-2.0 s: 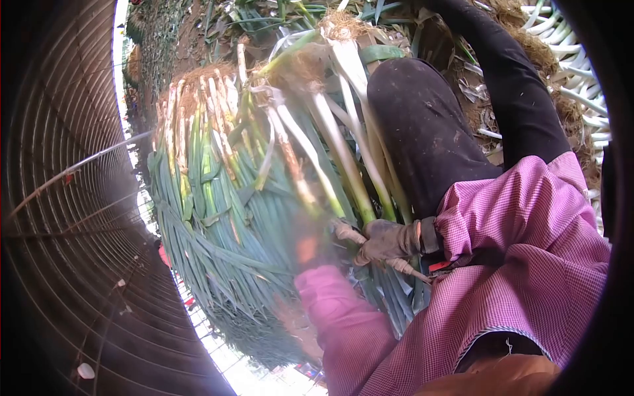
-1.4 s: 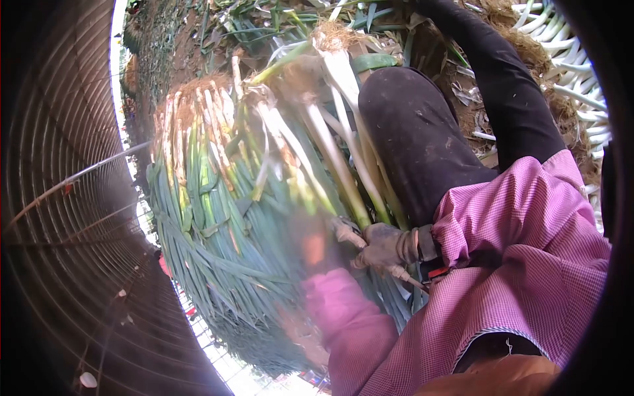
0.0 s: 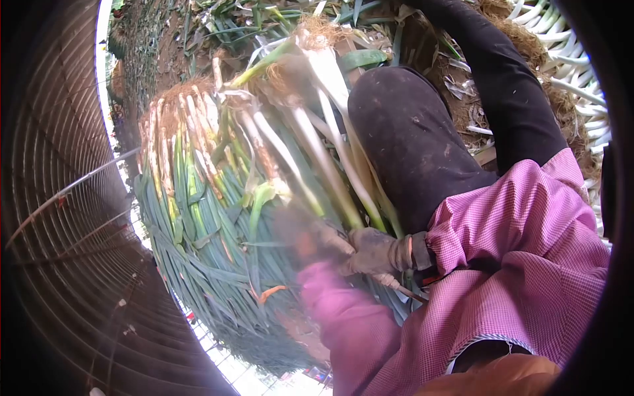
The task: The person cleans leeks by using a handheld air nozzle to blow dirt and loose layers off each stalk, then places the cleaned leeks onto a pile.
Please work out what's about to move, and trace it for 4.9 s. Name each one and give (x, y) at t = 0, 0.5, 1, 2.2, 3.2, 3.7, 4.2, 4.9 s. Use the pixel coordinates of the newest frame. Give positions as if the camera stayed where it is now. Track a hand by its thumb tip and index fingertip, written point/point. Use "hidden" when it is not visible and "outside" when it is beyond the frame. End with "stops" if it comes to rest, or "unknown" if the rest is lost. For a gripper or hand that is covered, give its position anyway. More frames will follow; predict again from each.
handheld air nozzle: (343, 246) (343, 240) (341, 245) (343, 240) (335, 224) (334, 226) (347, 244) (349, 255)
small bunch of leeks: (295, 203) (295, 201) (297, 212) (309, 223) (329, 237) (335, 253) (316, 247) (285, 212)
left hand: (293, 204)/(287, 210) (298, 213)/(294, 217) (304, 221)/(295, 221) (329, 238)/(327, 229) (361, 254)/(336, 247) (362, 263)/(360, 255) (323, 244)/(307, 242) (295, 209)/(291, 217)
right hand: (343, 270)/(353, 257) (341, 267)/(351, 250) (339, 272)/(348, 252) (335, 269)/(346, 245) (324, 251)/(338, 234) (322, 248)/(332, 231) (339, 273)/(342, 249) (353, 284)/(358, 264)

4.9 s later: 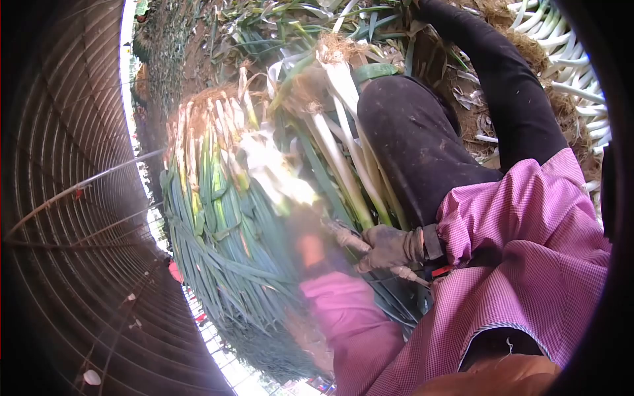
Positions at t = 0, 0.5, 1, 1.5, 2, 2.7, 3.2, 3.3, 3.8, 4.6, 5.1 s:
handheld air nozzle: (357, 244) (357, 234) (355, 236) (355, 237) (356, 236) (359, 217) (355, 219) (359, 214) (352, 224) (353, 217) (351, 218)
small bunch of leeks: (302, 205) (315, 223) (339, 244) (348, 253) (352, 255) (260, 202) (368, 198) (366, 206) stops
single long leek: (254, 127) (254, 127) (254, 127) (254, 127) (254, 127) (254, 127) (254, 127) (254, 127) (254, 127) (254, 127) (255, 153)
left hand: (312, 206)/(307, 213) (375, 249)/(363, 246) (378, 261)/(361, 253) (365, 258)/(361, 252) (377, 265)/(371, 259) (254, 191)/(254, 185) (381, 242)/(366, 233) (367, 239)/(347, 227) (323, 191)/(298, 186) (254, 117)/(248, 118) (280, 168)/(265, 173)
right hand: (359, 269)/(365, 254) (352, 257)/(360, 242) (353, 261)/(362, 247) (354, 264)/(361, 246) (356, 261)/(365, 247) (348, 243)/(359, 229) (347, 247)/(350, 227) (349, 238)/(356, 228) (346, 249)/(355, 236) (342, 236)/(353, 227) (342, 242)/(350, 233)

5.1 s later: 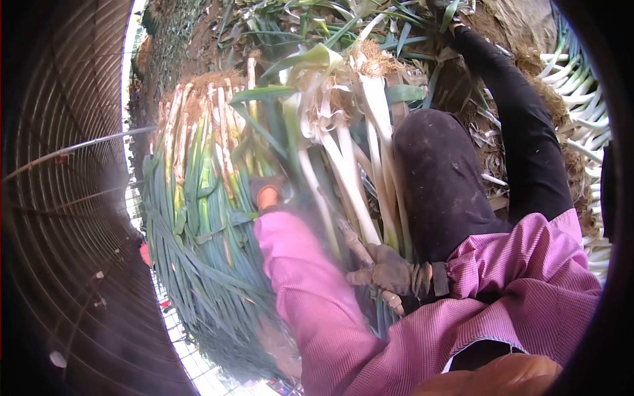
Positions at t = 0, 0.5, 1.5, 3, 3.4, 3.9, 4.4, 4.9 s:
handheld air nozzle: (361, 252) (356, 256) (364, 262) (366, 277) (353, 274) (343, 266) (358, 280) (357, 280)
single long leek: (263, 163) (300, 197) (307, 208) (346, 276) (354, 292) (358, 303) (341, 303) (360, 318)
left hand: (279, 176)/(261, 178) (311, 200)/(300, 208) (312, 208)/(300, 216) (377, 304)/(361, 299) (376, 302)/(357, 297) (378, 309)/(360, 306) (356, 298)/(343, 291) (372, 323)/(369, 319)
right hand: (351, 279)/(355, 266) (346, 284)/(348, 271) (353, 286)/(361, 271) (359, 303)/(367, 288) (347, 302)/(357, 287) (340, 298)/(344, 277) (351, 309)/(357, 292) (352, 306)/(364, 294)

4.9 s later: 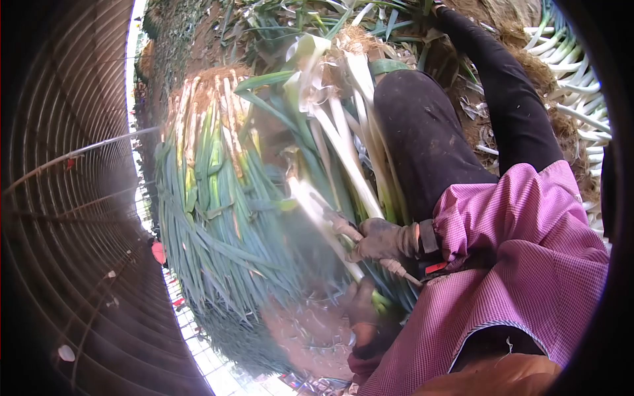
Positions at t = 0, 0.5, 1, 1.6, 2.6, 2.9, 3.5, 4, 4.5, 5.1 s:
handheld air nozzle: (353, 234) (351, 231) (358, 213) (347, 236) (349, 236) (348, 241) (335, 219) (335, 210) (335, 224) (308, 194)
single long leek: (360, 277) (373, 282) (260, 219) (338, 198) stops
single slender leek: hidden hidden hidden (301, 198) (309, 188) (310, 191) (305, 182) (308, 196) (316, 222) (308, 215)
left hand: (373, 283)/(370, 280) (384, 283)/(380, 281) (271, 211)/(275, 211) (307, 209)/(305, 211) (313, 198)/(307, 206) (314, 200)/(308, 207) (313, 189)/(317, 191) (322, 202)/(320, 204) (328, 238)/(325, 239) (325, 231)/(320, 234)
right hand: (348, 256)/(362, 250) (348, 254)/(358, 244) (352, 245)/(357, 234) (336, 258)/(340, 245) (342, 256)/(355, 254) (347, 265)/(356, 255) (326, 236)/(339, 238) (324, 223)/(334, 222) (325, 242)/(328, 230) (296, 210)/(292, 191)

